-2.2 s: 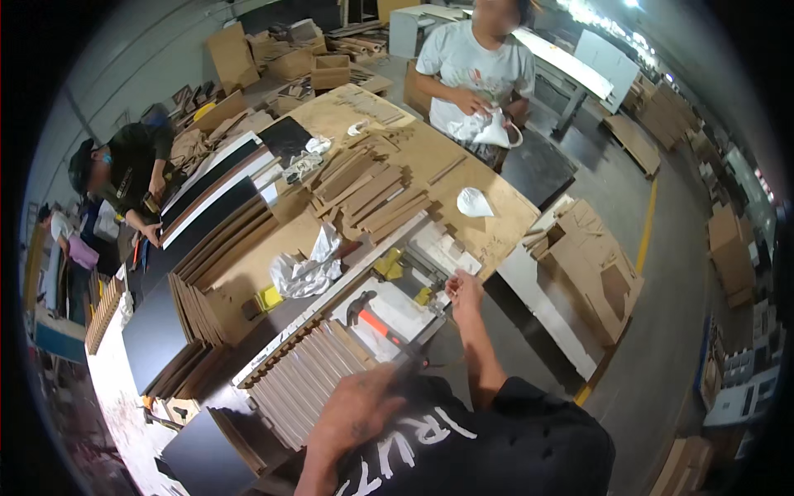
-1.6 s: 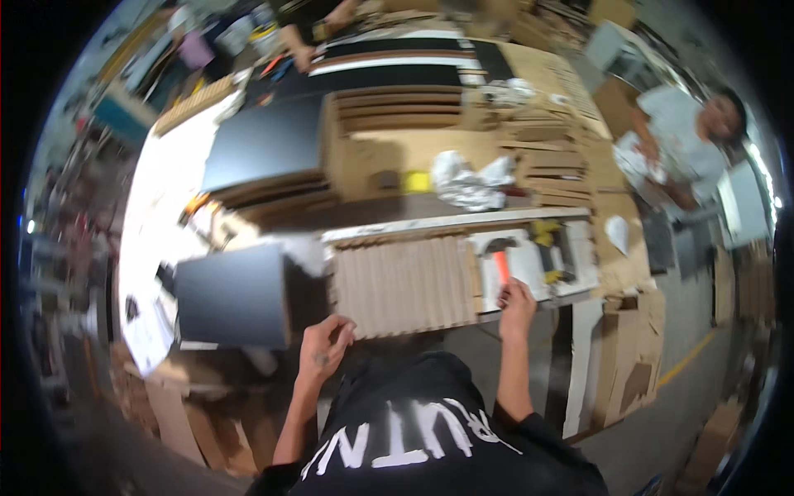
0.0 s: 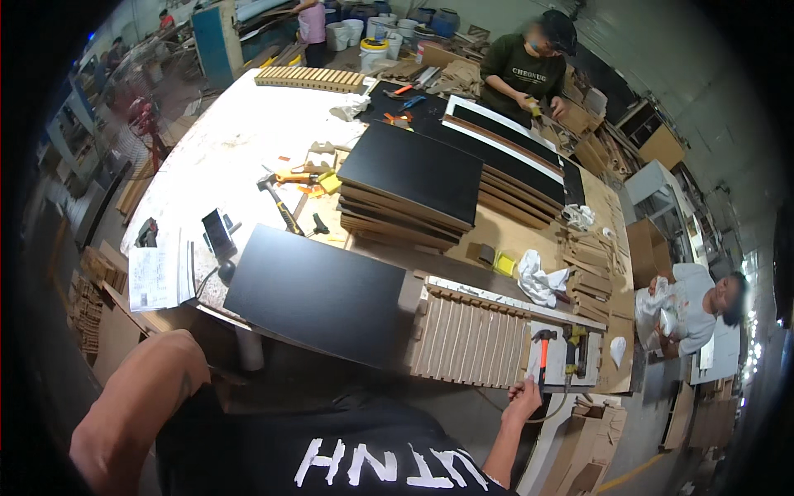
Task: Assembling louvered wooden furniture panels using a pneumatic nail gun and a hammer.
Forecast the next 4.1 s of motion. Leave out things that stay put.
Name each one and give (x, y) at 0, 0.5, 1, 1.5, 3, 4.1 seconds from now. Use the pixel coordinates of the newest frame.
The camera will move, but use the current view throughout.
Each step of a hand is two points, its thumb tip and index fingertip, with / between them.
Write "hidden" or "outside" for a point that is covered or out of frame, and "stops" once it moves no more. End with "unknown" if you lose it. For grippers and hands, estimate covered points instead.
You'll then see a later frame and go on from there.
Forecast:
black rectangular panel: (413, 171) (413, 171) (413, 171) (413, 171) (413, 171) (440, 163)
right hand: (532, 379)/(522, 385) (528, 380)/(519, 386) (519, 377)/(511, 381) (494, 408)/(492, 406) (477, 261)/(487, 249) (513, 240)/(498, 241)

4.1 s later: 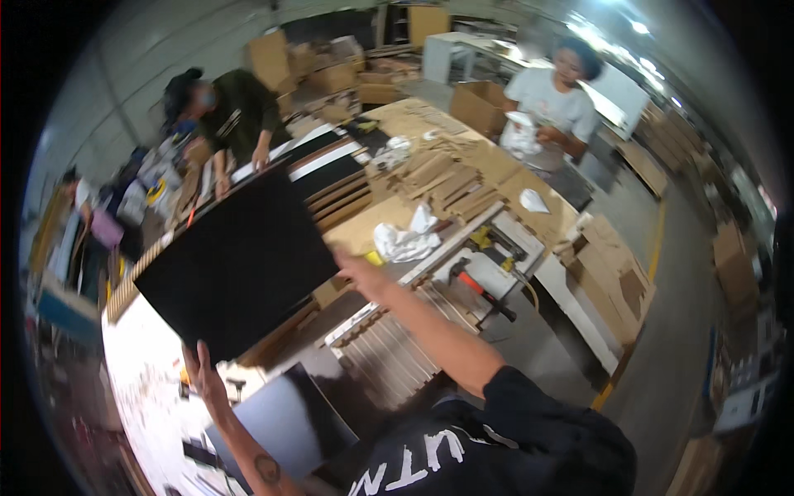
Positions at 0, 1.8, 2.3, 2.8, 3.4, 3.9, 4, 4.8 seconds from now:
black rectangular panel: (238, 263) (480, 326) (481, 329) (492, 336) (486, 330) (476, 326) (481, 322) (509, 314)
left hand: (203, 349)/(189, 336) (357, 400)/(360, 391) (335, 404)/(324, 364) (379, 422)/(382, 404) (387, 417)/(367, 404) (358, 420)/(357, 400) (376, 412)/(357, 397) (386, 372)/(383, 354)
right hand: (340, 252)/(336, 261) (542, 227)/(516, 244) (544, 216)/(521, 216) (537, 273)/(516, 276) (560, 325)/(538, 286) (571, 328)/(553, 289) (572, 329)/(551, 292) (579, 287)/(557, 286)

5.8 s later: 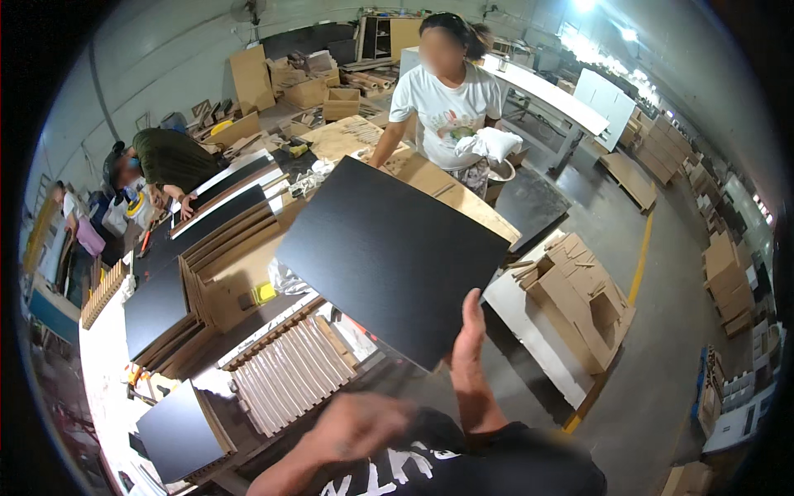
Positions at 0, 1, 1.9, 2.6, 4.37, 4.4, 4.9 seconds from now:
black rectangular panel: (395, 258) (467, 307) (479, 306) (446, 293) (389, 232) (394, 227) (370, 235)
left hand: (395, 427)/(404, 405) (378, 365)/(371, 340) (374, 377)/(392, 360) (319, 347)/(346, 352) (379, 337)/(381, 351) (417, 343)/(414, 355) (322, 331)/(347, 340)
right hand: (478, 291)/(454, 280) (570, 340)/(556, 318) (577, 353)/(570, 324) (558, 329)/(546, 309) (517, 282)/(504, 264) (519, 279)/(504, 262) (500, 252)/(489, 238)

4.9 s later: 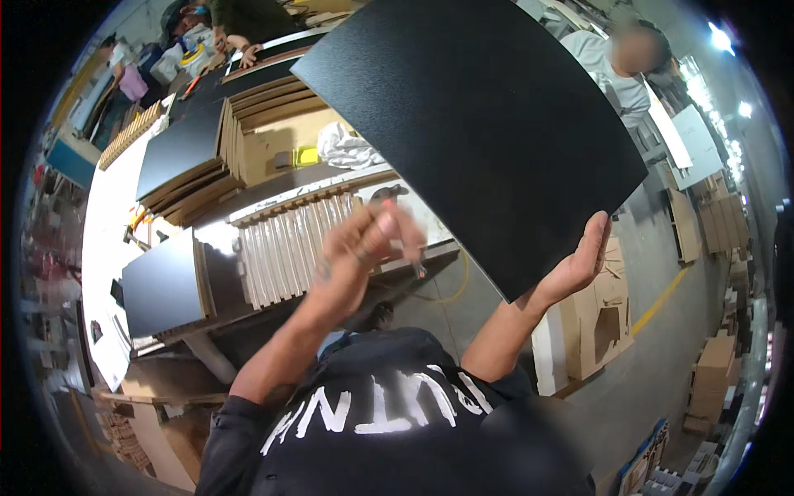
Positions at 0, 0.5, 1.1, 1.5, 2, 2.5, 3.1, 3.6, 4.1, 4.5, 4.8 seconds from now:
black rectangular panel: (478, 130) (404, 191) (348, 295) (362, 272) (356, 264) (372, 257) (425, 165) (443, 162) (434, 171) (455, 169) (455, 169)
left hand: (387, 208)/(409, 230) (232, 168)/(290, 136) (215, 247)/(220, 224) (282, 370)/(270, 343) (239, 200)/(258, 185) (265, 205)/(276, 183) (387, 283)/(367, 237) (377, 250)/(373, 260) (357, 228)/(385, 249) (381, 251)/(380, 253) (371, 218)/(379, 250)
right hand: (606, 219)/(595, 198) (524, 251)/(535, 214) (471, 286)/(470, 263) (472, 273)/(478, 231) (460, 236)/(476, 200) (510, 218)/(496, 203) (474, 250)/(449, 217) (461, 283)/(454, 231) (463, 282)/(449, 243) (448, 291)/(450, 236) (447, 294)/(443, 237)

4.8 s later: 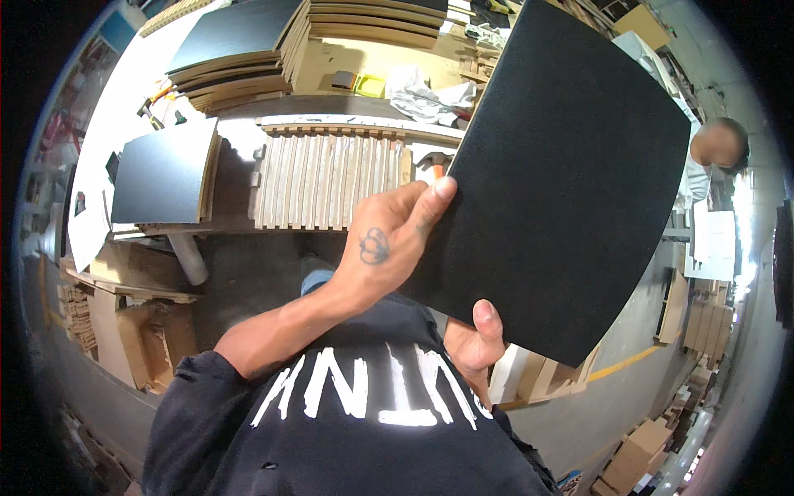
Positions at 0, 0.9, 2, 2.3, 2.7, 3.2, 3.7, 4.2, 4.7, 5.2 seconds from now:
black rectangular panel: (558, 186) (550, 199) (488, 230) (494, 246) (421, 196) (429, 188) (407, 178) (413, 191) (419, 172) (365, 144)
left hand: (451, 194)/(436, 227) (410, 96)/(412, 122) (382, 261)/(401, 216) (246, 83)/(265, 86) (252, 179)/(267, 167) (289, 135)/(309, 91) (290, 113)/(286, 70) (249, 155)/(270, 170) (222, 140)/(247, 157) (209, 116)/(234, 135)
right hand: (500, 309)/(509, 243) (530, 330)/(537, 271) (499, 339)/(491, 285) (530, 345)/(522, 301) (550, 258)/(537, 234) (573, 279)/(564, 251) (561, 262)/(549, 232) (568, 277)/(553, 233) (562, 237)/(541, 208) (532, 186)/(510, 165)

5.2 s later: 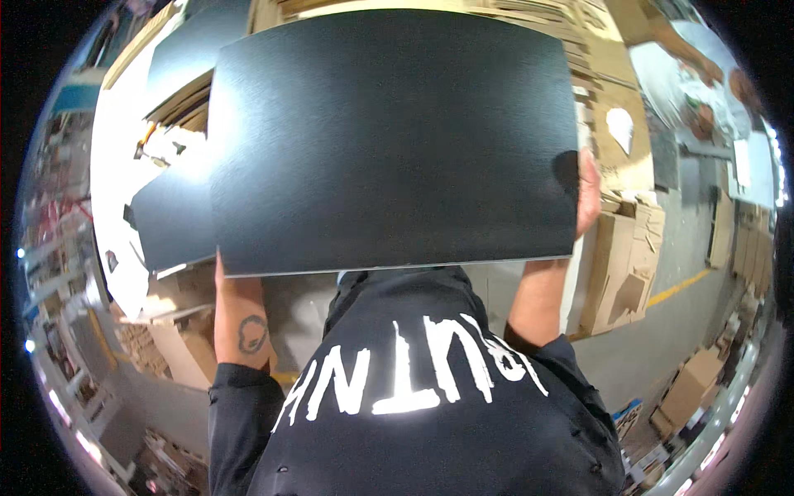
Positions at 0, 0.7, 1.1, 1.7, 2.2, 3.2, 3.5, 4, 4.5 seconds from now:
black rectangular panel: (395, 146) (334, 129) (375, 147) (367, 164) stops
left hand: (203, 165)/(239, 170) (228, 132)/(241, 129) (274, 195)/(289, 190) (304, 204)/(290, 195) (307, 203)/(293, 194) (316, 188)/(298, 182) (378, 133)/(359, 101) (381, 127)/(363, 101) (303, 149)/(278, 142)
right hand: (592, 156)/(566, 134) (550, 133)/(516, 112) (517, 176)/(511, 166) (455, 164)/(467, 157) (451, 156)/(463, 152) (430, 159)/(449, 146) (418, 158)/(437, 141) (389, 182)/(400, 155) (421, 117)/(445, 108)

